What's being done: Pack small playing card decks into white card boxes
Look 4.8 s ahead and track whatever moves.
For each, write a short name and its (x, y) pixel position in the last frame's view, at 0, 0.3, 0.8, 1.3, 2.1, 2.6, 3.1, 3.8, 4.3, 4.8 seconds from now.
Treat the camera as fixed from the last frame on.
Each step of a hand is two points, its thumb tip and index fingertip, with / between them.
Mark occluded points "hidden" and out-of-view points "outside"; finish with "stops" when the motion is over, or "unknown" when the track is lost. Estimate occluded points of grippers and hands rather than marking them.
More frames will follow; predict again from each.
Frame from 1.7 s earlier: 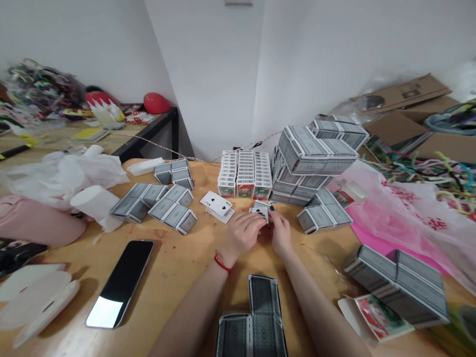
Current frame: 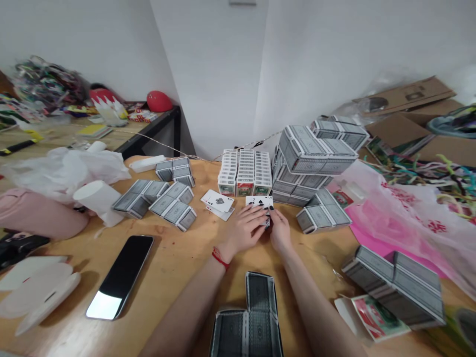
two of spades playing card: (265, 215) (263, 212) (255, 214) (257, 213) (256, 212) (256, 214) stops
left hand: (263, 227)/(271, 221) (256, 218)/(260, 203) (246, 207)/(250, 200) (248, 208)/(250, 199) (248, 209)/(251, 200) (250, 211)/(253, 203) (249, 211)/(253, 204) (244, 209)/(247, 204) (246, 212)/(249, 211) (247, 213)/(249, 212)
right hand: (270, 211)/(267, 211) (266, 211)/(262, 215) (265, 212)/(262, 211) (265, 211)/(263, 213) (265, 211)/(262, 213) (259, 214)/(258, 214) stops

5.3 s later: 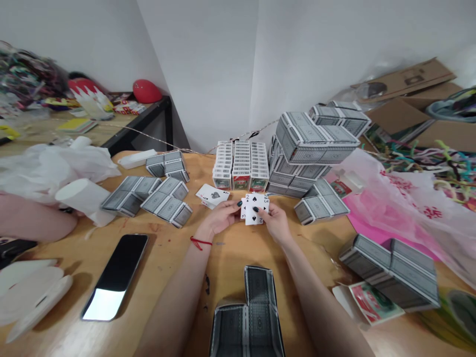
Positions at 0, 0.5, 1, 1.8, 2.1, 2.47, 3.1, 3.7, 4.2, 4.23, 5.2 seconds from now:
left hand: (243, 207)/(246, 206) (247, 208)/(249, 206) (251, 205)/(252, 207) (246, 206)/(246, 212) (247, 204)/(247, 214) (249, 204)/(248, 219) (248, 205)/(244, 217) (249, 205)/(247, 214) (246, 201)/(242, 215) (246, 201)/(242, 215) (247, 203)/(247, 206)
right hand: (257, 210)/(255, 207) (256, 210)/(256, 206) (256, 210)/(256, 208) (255, 211)/(256, 210) (253, 211)/(255, 213) (253, 211)/(254, 214) (257, 208)/(257, 210) (254, 209)/(257, 214) (257, 209)/(257, 216) (256, 209)/(257, 216) (263, 206)/(262, 217)

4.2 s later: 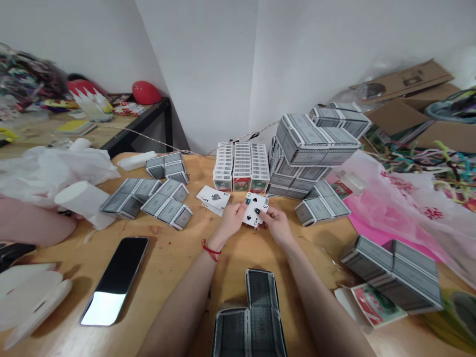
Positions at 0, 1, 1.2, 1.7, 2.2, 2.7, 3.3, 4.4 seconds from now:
two of spades playing card: (254, 210) (257, 204) (256, 205) (256, 221) stops
black spades playing card: (258, 202) (260, 204) (258, 204) (260, 223) stops
left hand: (247, 203)/(243, 217) (247, 205)/(248, 208) (245, 204)/(245, 209) (250, 215)/(248, 219) (246, 212)/(246, 216) (249, 212)/(252, 213) (250, 215)/(253, 216) (253, 213)/(252, 215)
right hand: (258, 211)/(258, 218) (264, 208)/(263, 219) (261, 209)/(261, 219) (261, 210)/(260, 199) (256, 213)/(255, 213) (259, 212)/(258, 212) stops

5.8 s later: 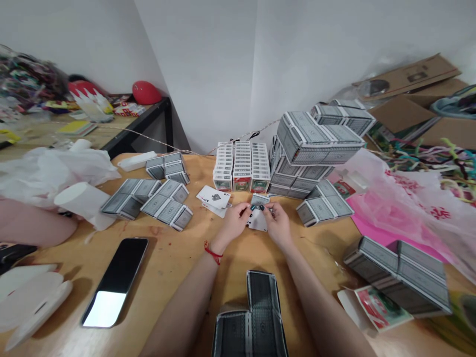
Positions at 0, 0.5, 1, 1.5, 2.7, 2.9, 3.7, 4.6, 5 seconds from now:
left hand: (250, 210)/(253, 214) (252, 212)/(254, 215) (252, 212)/(256, 213) (252, 211)/(256, 207) (254, 210)/(257, 208) (254, 210)/(259, 208) (255, 211)/(260, 207) (252, 208)/(253, 211) (252, 209)/(253, 212)
right hand: (263, 208)/(264, 209) (258, 214)/(258, 215) (257, 215)/(256, 217) (258, 211)/(256, 213) (260, 209)/(256, 207) (261, 209)/(257, 207) (262, 209)/(258, 208) (257, 213)/(256, 215) (258, 214)/(256, 214)

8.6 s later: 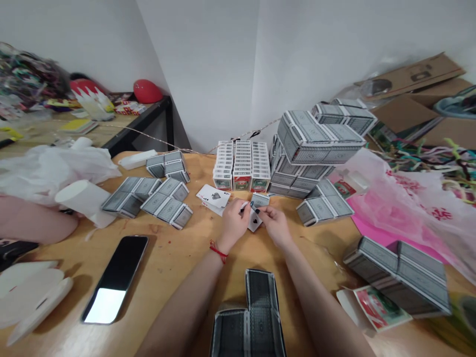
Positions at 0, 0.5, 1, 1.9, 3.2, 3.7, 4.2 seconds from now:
two of spades playing card: (254, 221) (253, 220) (253, 220) (252, 218) (257, 218) (259, 219) (262, 244)
right hand: (256, 212)/(256, 213) (257, 211)/(257, 213) (256, 211)/(256, 214) (258, 212)/(257, 213) (266, 209)/(263, 207) (263, 208)/(262, 207) (269, 210)/(264, 207)

